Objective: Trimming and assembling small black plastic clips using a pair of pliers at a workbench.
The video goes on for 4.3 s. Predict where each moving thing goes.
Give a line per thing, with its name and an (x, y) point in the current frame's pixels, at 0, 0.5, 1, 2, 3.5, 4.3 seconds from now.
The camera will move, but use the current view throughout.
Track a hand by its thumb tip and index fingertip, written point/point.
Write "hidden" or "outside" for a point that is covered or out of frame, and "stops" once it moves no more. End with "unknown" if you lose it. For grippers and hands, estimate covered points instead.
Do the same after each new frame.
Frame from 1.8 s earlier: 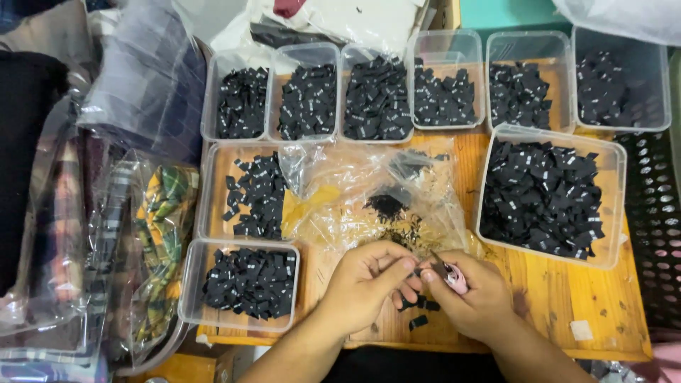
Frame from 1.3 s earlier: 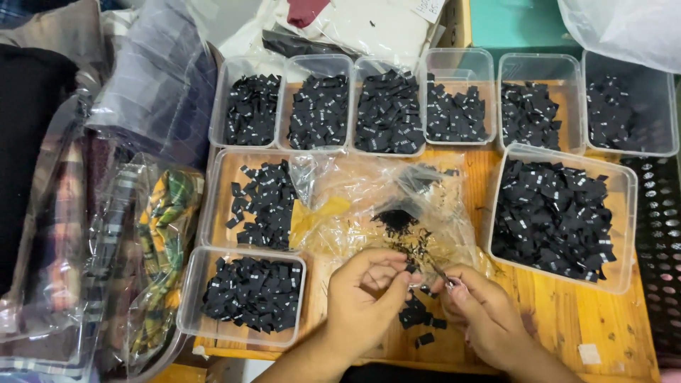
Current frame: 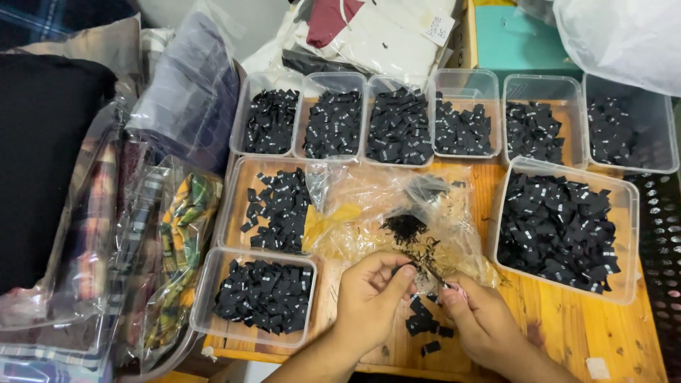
pink-handled snips: (449, 287) (446, 287) (442, 289) (439, 286) (449, 284) (470, 284)
small black tag: (411, 266) (424, 262) (425, 267) (426, 264) (424, 259) (431, 278)
left hand: (412, 271)/(414, 264) (426, 265)/(429, 264) (422, 266)/(428, 271) (424, 266)/(429, 270) (423, 264)/(427, 263) (438, 278)/(445, 252)
right hand: (448, 292)/(443, 306) (451, 293)/(443, 308) (443, 295)/(432, 298) (441, 293)/(434, 299) (450, 288)/(441, 305) (449, 281)/(444, 268)

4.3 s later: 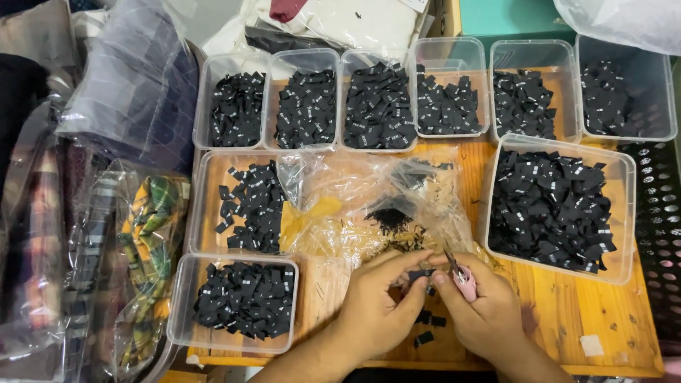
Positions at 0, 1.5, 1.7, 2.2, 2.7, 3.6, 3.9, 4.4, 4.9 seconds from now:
pink-handled snips: (461, 277) (466, 277) (467, 278) (466, 282) (443, 279) (436, 288) stops
small black tag: (419, 274) (431, 281) (433, 278) (432, 278) (414, 261) (415, 271) stops
left hand: (426, 278)/(433, 248) (433, 293)/(434, 252) (432, 284)/(435, 271) (429, 279)/(434, 266) (408, 265)/(414, 256) (408, 270)/(413, 268) (409, 270)/(414, 271) stops
right hand: (439, 275)/(434, 261) (442, 280)/(439, 283) (444, 279)/(438, 286) (440, 283)/(438, 288) (445, 283)/(427, 299) (434, 296)/(430, 296) stops

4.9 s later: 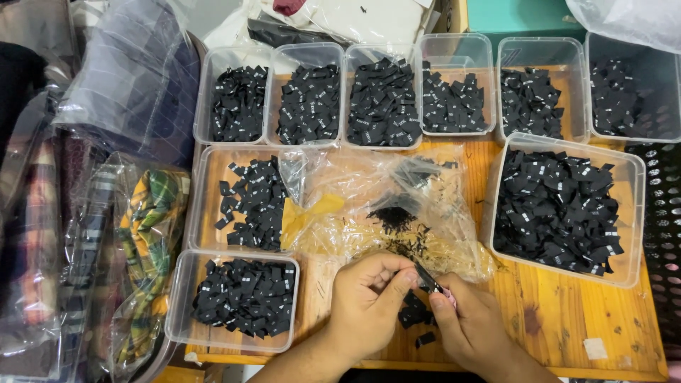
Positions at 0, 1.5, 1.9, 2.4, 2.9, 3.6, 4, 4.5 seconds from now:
pink-handled snips: (439, 289) (449, 281) (457, 291) (481, 293) outside outside (576, 284) (495, 307)
small black tag: (419, 274) (410, 255) (415, 264) (446, 293) hidden hidden hidden hidden
left hand: (414, 272)/(416, 274) (407, 267)/(413, 253) (419, 272)/(423, 260) (442, 303)/(448, 272) (434, 289)/(445, 270) (418, 276)/(431, 267) (402, 298)/(408, 298) (382, 308)/(392, 309)
right hand: (437, 295)/(432, 300) (449, 288)/(442, 307) (445, 299)/(438, 305) (451, 291)/(453, 291) outside outside (538, 273)/(518, 257) (462, 305)/(446, 287)

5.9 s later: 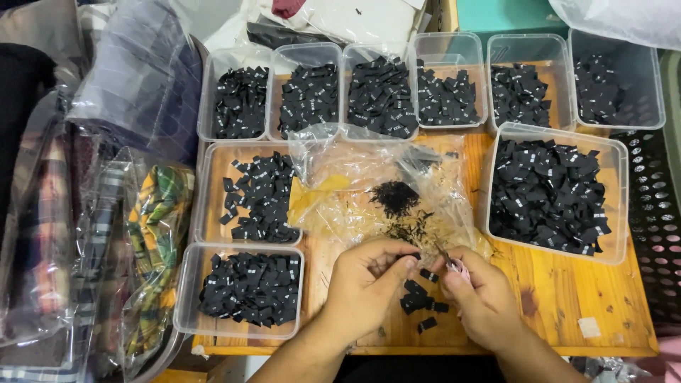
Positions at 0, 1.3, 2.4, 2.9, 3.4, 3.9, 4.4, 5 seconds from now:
pink-handled snips: (455, 267) (440, 275) (438, 275) (436, 272) (449, 264) (451, 264) (454, 267) (447, 266)
small black tag: (414, 255) (416, 255) (417, 260) (416, 256) (409, 249) (411, 244) (410, 243) (395, 244)
left hand: (415, 263)/(419, 251) (409, 257)/(413, 256) (414, 263)/(415, 259) (412, 260)/(415, 258) (393, 249)/(411, 243) (400, 247)/(410, 238) (408, 250)/(409, 241) (397, 250)/(395, 237)
right hand: (448, 272)/(435, 273) (433, 280)/(430, 280) (430, 281)/(427, 277) (430, 277)/(430, 282) (449, 268)/(440, 282) (452, 268)/(443, 281) (454, 269)/(445, 286) (448, 272)/(442, 286)

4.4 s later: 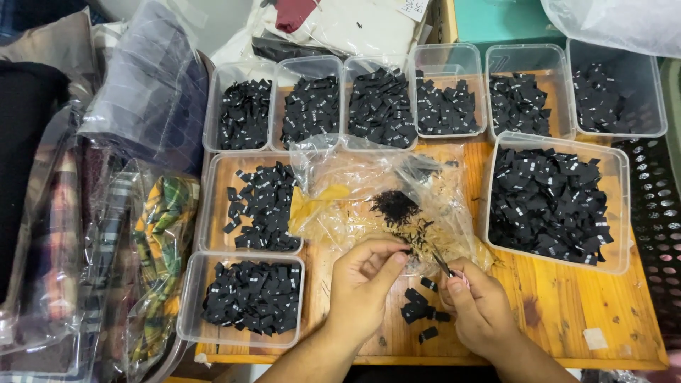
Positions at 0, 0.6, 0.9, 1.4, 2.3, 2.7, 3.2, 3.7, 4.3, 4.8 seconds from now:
pink-handled snips: (452, 274) (446, 274) (442, 275) stops
small black tag: (406, 251) (393, 252) (400, 256) (406, 252) stops
left hand: (405, 258)/(406, 249) (395, 258)/(393, 245) (395, 262)/(398, 254) (401, 256)/(403, 249) (407, 261)/(407, 251) (407, 260)/(406, 252) (407, 260)/(406, 251) (403, 256)/(402, 250) (406, 260)/(405, 252) (409, 262)/(407, 254)
right hand: (452, 277)/(444, 294) (446, 280)/(441, 294) (443, 282)/(438, 293) (435, 282)/(431, 285) stops

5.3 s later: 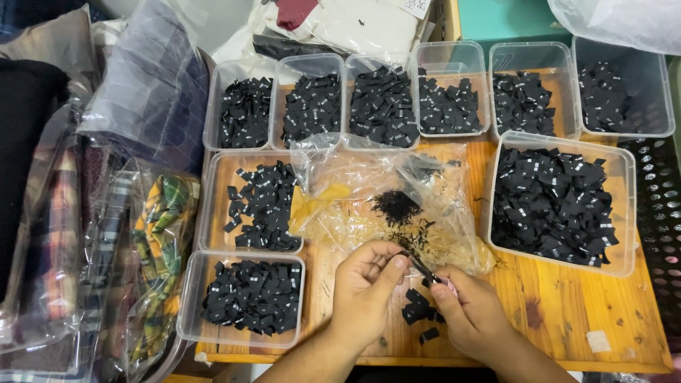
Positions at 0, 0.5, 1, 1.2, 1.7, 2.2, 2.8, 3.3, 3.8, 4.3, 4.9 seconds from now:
small black tag: (408, 253) (412, 258) (413, 260) (413, 260) (409, 257) (415, 264) (418, 266) (417, 267) (417, 266) (419, 269) (419, 271)
left hand: (403, 260)/(406, 254) (406, 263)/(407, 256) (407, 265)/(408, 258) (408, 266)/(408, 259) (403, 264)/(404, 258) (411, 271)/(408, 263) (414, 273)/(411, 266) (414, 272)/(412, 267) (413, 271)/(411, 265) (417, 276)/(414, 269) (418, 276)/(413, 274)

